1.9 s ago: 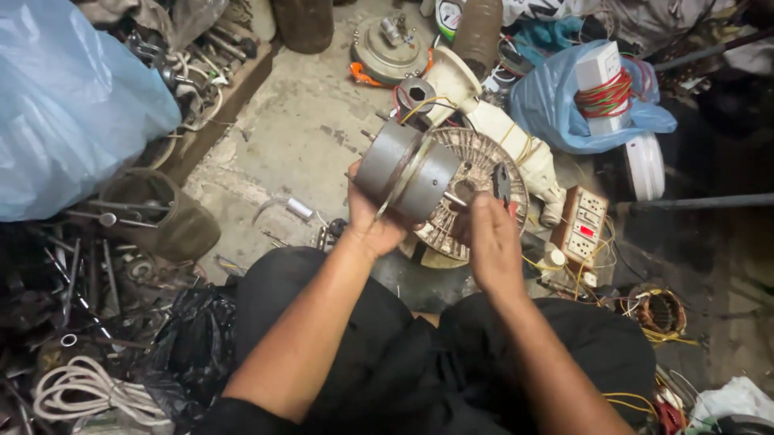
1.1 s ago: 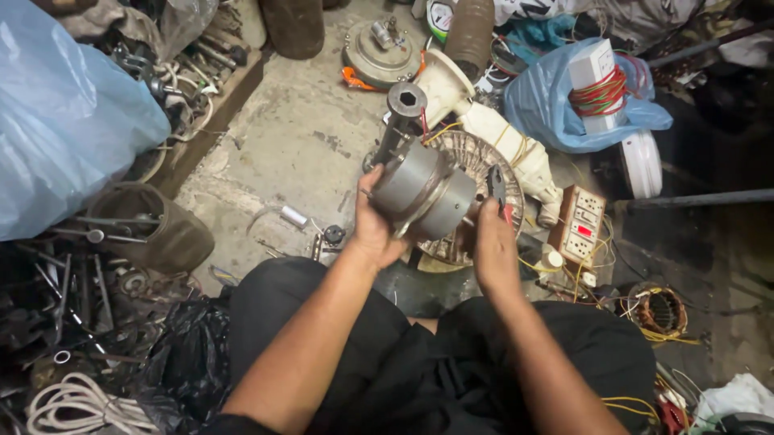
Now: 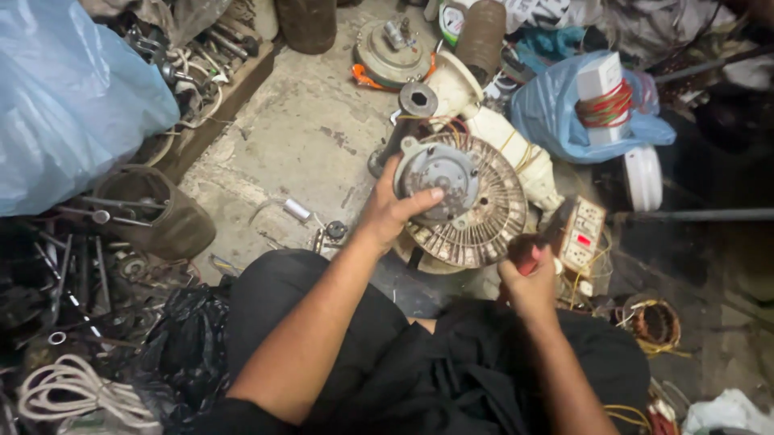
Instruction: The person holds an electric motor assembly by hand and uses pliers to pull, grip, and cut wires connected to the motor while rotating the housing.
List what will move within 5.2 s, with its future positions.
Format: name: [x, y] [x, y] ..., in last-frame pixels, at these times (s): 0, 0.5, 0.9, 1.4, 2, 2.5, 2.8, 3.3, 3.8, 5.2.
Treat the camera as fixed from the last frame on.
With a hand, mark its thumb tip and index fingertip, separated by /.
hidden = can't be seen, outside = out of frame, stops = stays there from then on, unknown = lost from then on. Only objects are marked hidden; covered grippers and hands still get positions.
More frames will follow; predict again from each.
grey cylindrical electric motor: [437, 181] [435, 187] [415, 168] [428, 181] [425, 180] [439, 195] [440, 189] [422, 174] [437, 171] [435, 185]
red-handled pliers: [542, 245] [484, 237] [497, 226] [526, 259] [526, 259] [485, 238] [486, 242] [515, 244] [481, 264] [516, 260]
left hand: [430, 194]/[420, 151] [432, 202]/[419, 159] [369, 160]/[407, 157] [377, 166]/[421, 169] [365, 169]/[436, 174] [415, 199]/[429, 166] [443, 220]/[413, 151] [414, 180]/[410, 161] [425, 185]/[414, 159] [384, 169]/[430, 177]
right hand: [500, 259]/[522, 235] [502, 248]/[515, 250] [492, 245]/[509, 229] [480, 192]/[466, 205] [466, 205]/[469, 198] [489, 228]/[487, 221] [481, 267]/[504, 230] [486, 261]/[493, 246] [459, 265]/[463, 253] [483, 204]/[460, 225]

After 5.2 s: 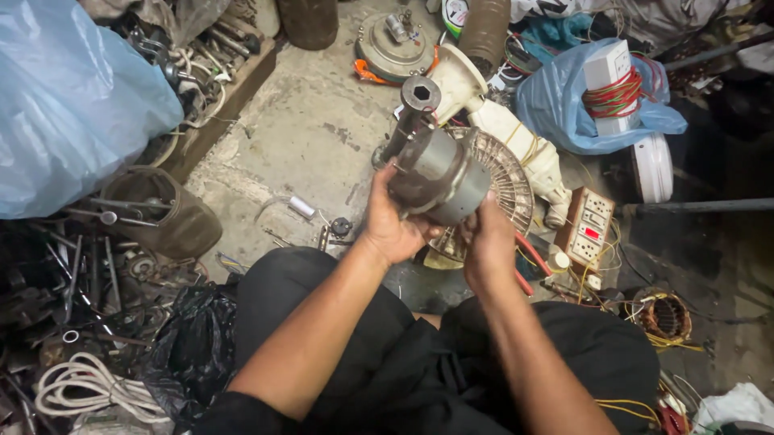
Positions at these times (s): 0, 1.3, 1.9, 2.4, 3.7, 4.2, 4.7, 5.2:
grey cylindrical electric motor: [439, 176] [444, 178] [449, 189] [458, 203] [442, 178] [439, 174] stops
red-handled pliers: [525, 251] [495, 229] [592, 220] [505, 226] [534, 213] [536, 236] stops
left hand: [386, 162]/[433, 169] [442, 194]/[431, 153] [447, 203]/[435, 160] [466, 228]/[445, 175] [418, 180]/[429, 158] [388, 161]/[432, 168] stops
right hand: [489, 194]/[466, 217] [486, 250]/[514, 219] [561, 228]/[589, 210] [517, 260]/[527, 208] [514, 245]/[535, 212] [477, 209]/[468, 206] [515, 197]/[481, 214] [475, 209]/[478, 198]

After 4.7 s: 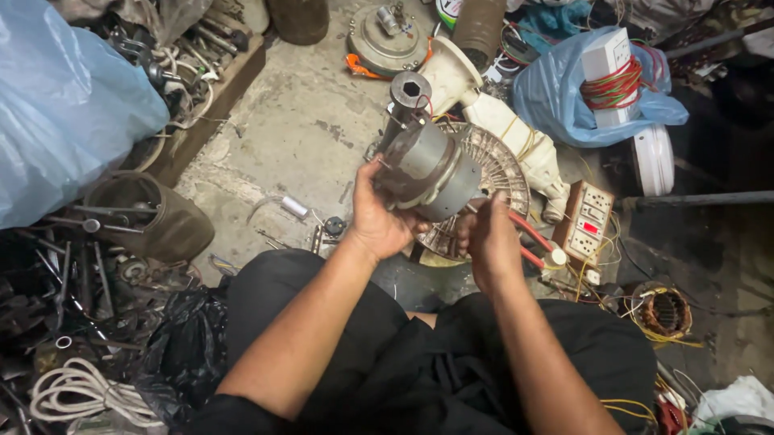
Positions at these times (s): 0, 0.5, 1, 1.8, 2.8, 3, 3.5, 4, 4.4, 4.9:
right hand: [506, 193]/[472, 211] [464, 207]/[467, 195] [477, 196]/[453, 217] [493, 200]/[463, 210] [472, 202]/[468, 203] [486, 194]/[464, 222] [461, 204]/[460, 198] [491, 194]/[468, 213] [470, 184]/[459, 214] [459, 213]/[470, 207]

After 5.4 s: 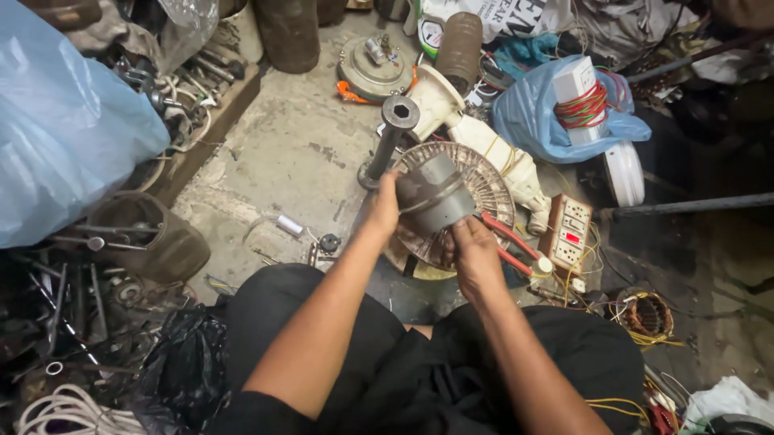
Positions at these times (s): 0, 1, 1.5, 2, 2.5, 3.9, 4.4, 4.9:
grey cylindrical electric motor: [433, 195] [440, 182] [450, 180] [448, 183] [450, 182] [445, 182] [448, 183] [450, 197]
left hand: [389, 165]/[407, 175] [442, 163]/[414, 139] [456, 157]/[432, 140] [459, 159]/[434, 144] [463, 159]/[433, 144] [446, 151]/[422, 144] [444, 155]/[421, 146] [466, 180]/[439, 154]
right hand: [456, 218]/[447, 229] [470, 196]/[458, 215] [460, 216]/[469, 221] [463, 217]/[463, 220] [477, 215]/[477, 222] [474, 221]/[485, 203] [473, 205]/[475, 216] [478, 223]/[474, 245]

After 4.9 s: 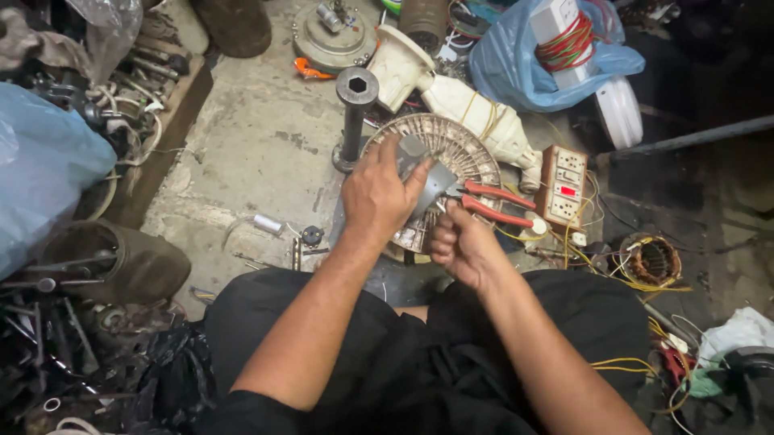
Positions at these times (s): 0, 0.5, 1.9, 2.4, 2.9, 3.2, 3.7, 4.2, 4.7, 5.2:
grey cylindrical electric motor: [418, 178] [425, 186] [393, 163] [391, 162] [401, 170] [401, 169] [400, 166] [389, 171] [395, 174] [397, 179]
red-handled pliers: [483, 199] [483, 199] [457, 207] [457, 216] [414, 200] [541, 203] [486, 218] [421, 203] [404, 242] [404, 242]
left hand: [430, 159]/[397, 132] [426, 161]/[400, 141] [342, 140]/[357, 144] [334, 141]/[358, 143] [350, 147]/[363, 150] [350, 148]/[367, 151] [347, 146]/[364, 146] [346, 143]/[344, 141] [377, 150]/[355, 137] [370, 145]/[355, 137]
right hand: [455, 200]/[452, 225] [454, 230]/[465, 214] [472, 211]/[488, 182] [490, 238]/[492, 196] [456, 227]/[467, 183] [512, 207]/[540, 171] [495, 204]/[515, 168] [457, 203]/[478, 183] [433, 184]/[435, 214] [434, 205]/[443, 212]

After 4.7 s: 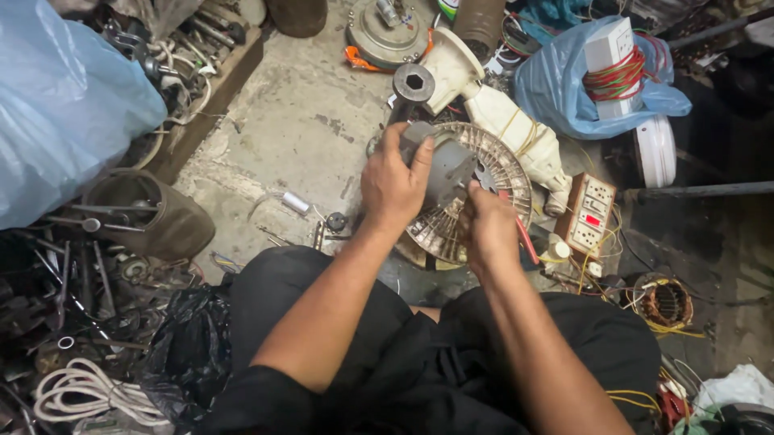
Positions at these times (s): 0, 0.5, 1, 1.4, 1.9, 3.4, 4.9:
grey cylindrical electric motor: [438, 167] [442, 172] [436, 163] [434, 164] [444, 163] [449, 170] [478, 193]
left hand: [428, 140]/[405, 125] [422, 134]/[405, 126] [436, 145]/[404, 118] [435, 141]/[402, 116] [443, 154]/[415, 123] [459, 165]/[433, 125] [467, 209]/[503, 162]
right hand: [472, 182]/[469, 213] [476, 201]/[482, 210] [459, 186]/[450, 198] [460, 193]/[470, 181] [462, 196]/[459, 212] [464, 201]/[452, 213] [508, 181]/[474, 173]

